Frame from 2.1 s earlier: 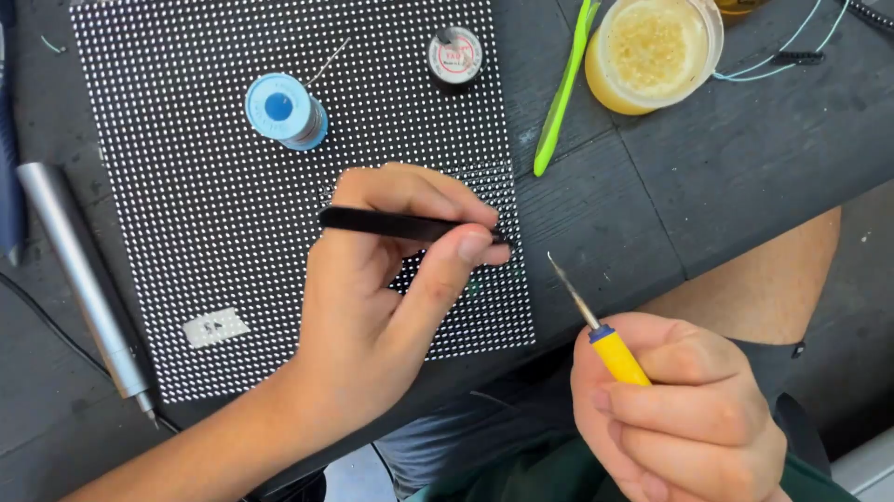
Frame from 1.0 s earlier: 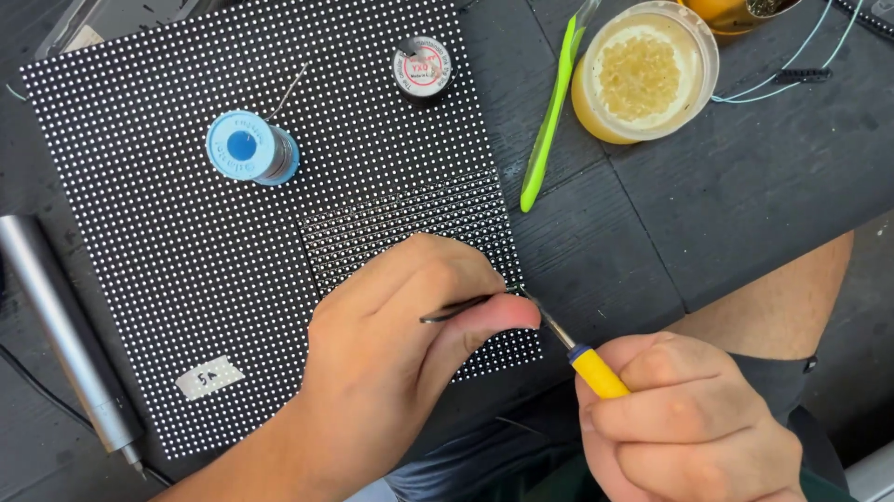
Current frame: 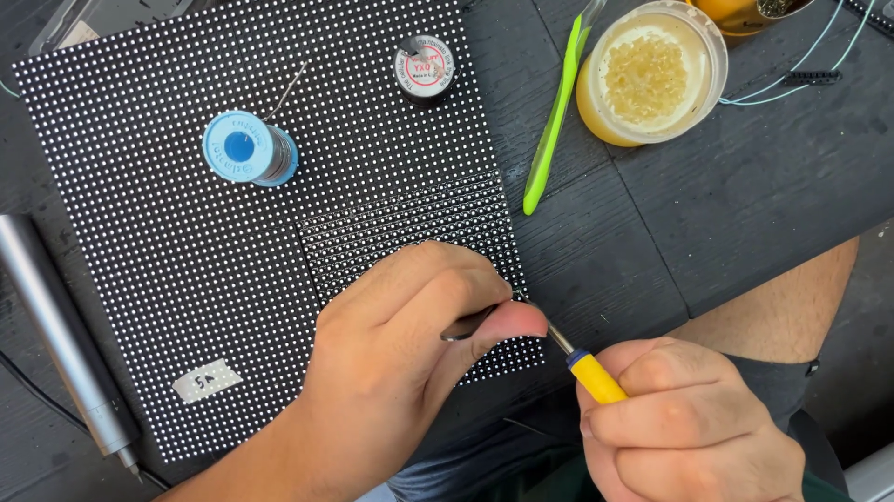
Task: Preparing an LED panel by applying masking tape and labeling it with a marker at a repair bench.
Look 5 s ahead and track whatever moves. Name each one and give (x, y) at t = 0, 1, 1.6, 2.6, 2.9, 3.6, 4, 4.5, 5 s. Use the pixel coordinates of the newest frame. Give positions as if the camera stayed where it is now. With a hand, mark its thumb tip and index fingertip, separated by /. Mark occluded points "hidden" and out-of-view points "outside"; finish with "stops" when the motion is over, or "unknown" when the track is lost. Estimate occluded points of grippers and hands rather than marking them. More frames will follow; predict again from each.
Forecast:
right hand: (558, 399)/(632, 465) (561, 416)/(607, 477) (560, 424)/(604, 471) (579, 432)/(674, 492) (591, 456)/(670, 493) (589, 451)/(679, 495) (593, 450)/(673, 497) (588, 451)/(676, 491) (595, 462)/(664, 494)

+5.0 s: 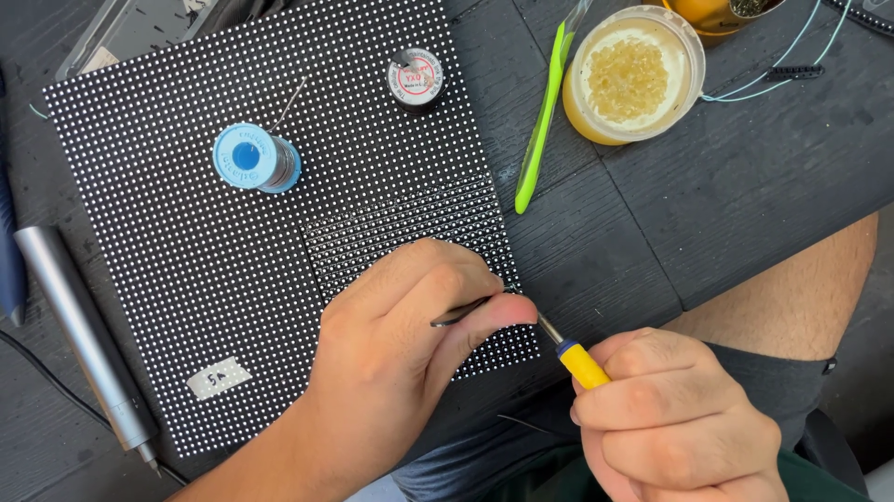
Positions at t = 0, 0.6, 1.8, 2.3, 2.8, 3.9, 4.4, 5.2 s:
right hand: (579, 440)/(650, 473) (575, 438)/(667, 473) (589, 446)/(671, 474) (595, 450)/(664, 469) (584, 444)/(665, 471) (571, 434)/(667, 473) (572, 424)/(659, 473) (578, 429)/(665, 475)

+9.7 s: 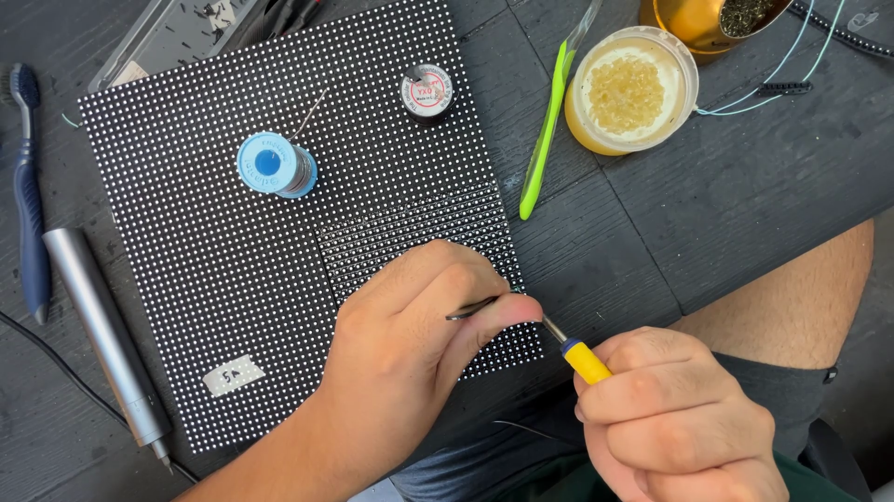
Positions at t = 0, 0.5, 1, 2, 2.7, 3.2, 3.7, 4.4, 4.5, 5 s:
black tweezers: (474, 307) (474, 308) (474, 307) (474, 307) (449, 284) (431, 298) outside hidden hidden hidden
yellow and blue soldering iron: (588, 364) (588, 363) (596, 363) (613, 366) (614, 365) (625, 361) outside outside outside outside
left hand: (538, 312)/(503, 306) (538, 312)/(503, 306) (534, 312)/(499, 306) (537, 316)/(499, 305) (518, 303)/(493, 282) (496, 307)/(487, 268) outside unknown
right hand: (565, 425)/(662, 471) (575, 429)/(663, 471) (577, 423)/(665, 466) (650, 481)/(684, 471) (643, 478)/(682, 472) outside/(706, 499) outside outside outside (840, 129)/outside

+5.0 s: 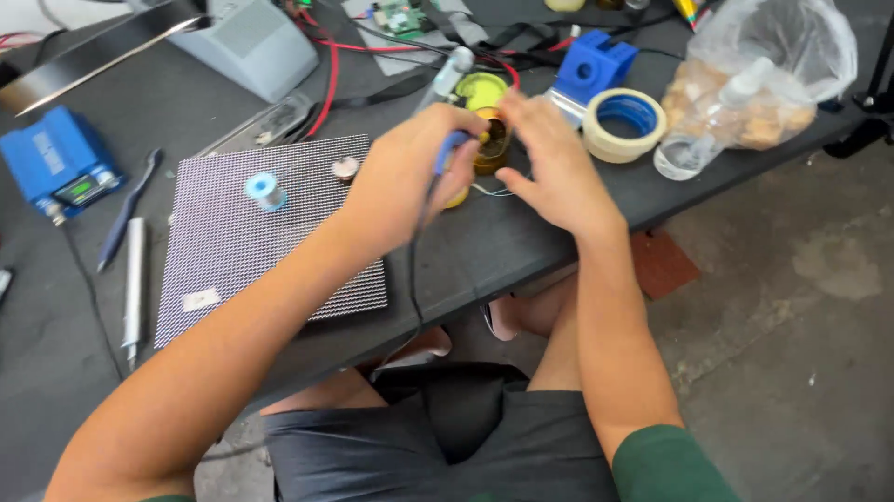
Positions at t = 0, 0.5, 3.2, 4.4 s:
yellow and blue soldering iron: (455, 139) (460, 112) (531, 110) (531, 110)
dark blue toothbrush: (128, 209) (128, 209) (142, 199) (300, 214)
clear spray bottle: (710, 123) (710, 123) (640, 223) (447, 313)
left hand: (472, 150)/(476, 134) (483, 115)/(495, 100) (112, 215)/(120, 218) (274, 205)/(256, 224)
right hand: (498, 175)/(495, 104) (511, 155)/(512, 89) (620, 228)/(606, 194) (396, 328)/(389, 259)

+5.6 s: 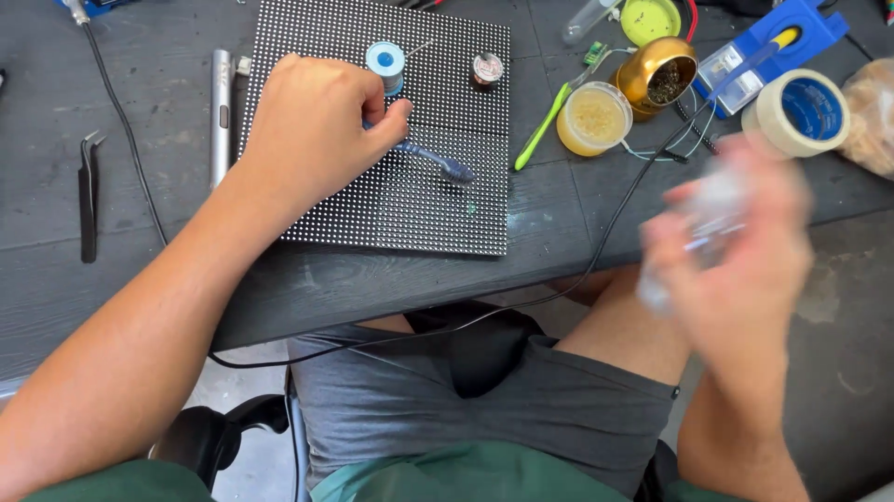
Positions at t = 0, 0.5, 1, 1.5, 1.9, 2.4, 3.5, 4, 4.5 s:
dark blue toothbrush: (398, 142) (424, 141) (427, 150) (433, 162) (424, 142) (461, 147) (453, 151) (455, 158) (458, 151)
clear spray bottle: (694, 237) (767, 165) (721, 156) stops
left hand: (401, 106)/(364, 132) (431, 100)/(392, 118) (427, 105)/(392, 127) (432, 111)/(403, 132) (424, 100)/(397, 123) (464, 104)/(432, 132) (441, 118)/(419, 139) (440, 129)/(427, 144) (451, 110)/(418, 137)
right hand: (665, 220)/(731, 150) (752, 157)/(844, 141) (487, 244)/(508, 161) (485, 231)/(512, 146) (486, 230)/(516, 145) (488, 232)/(525, 131) (489, 232)/(516, 136) (487, 237)/(512, 138) (487, 239)/(531, 123)

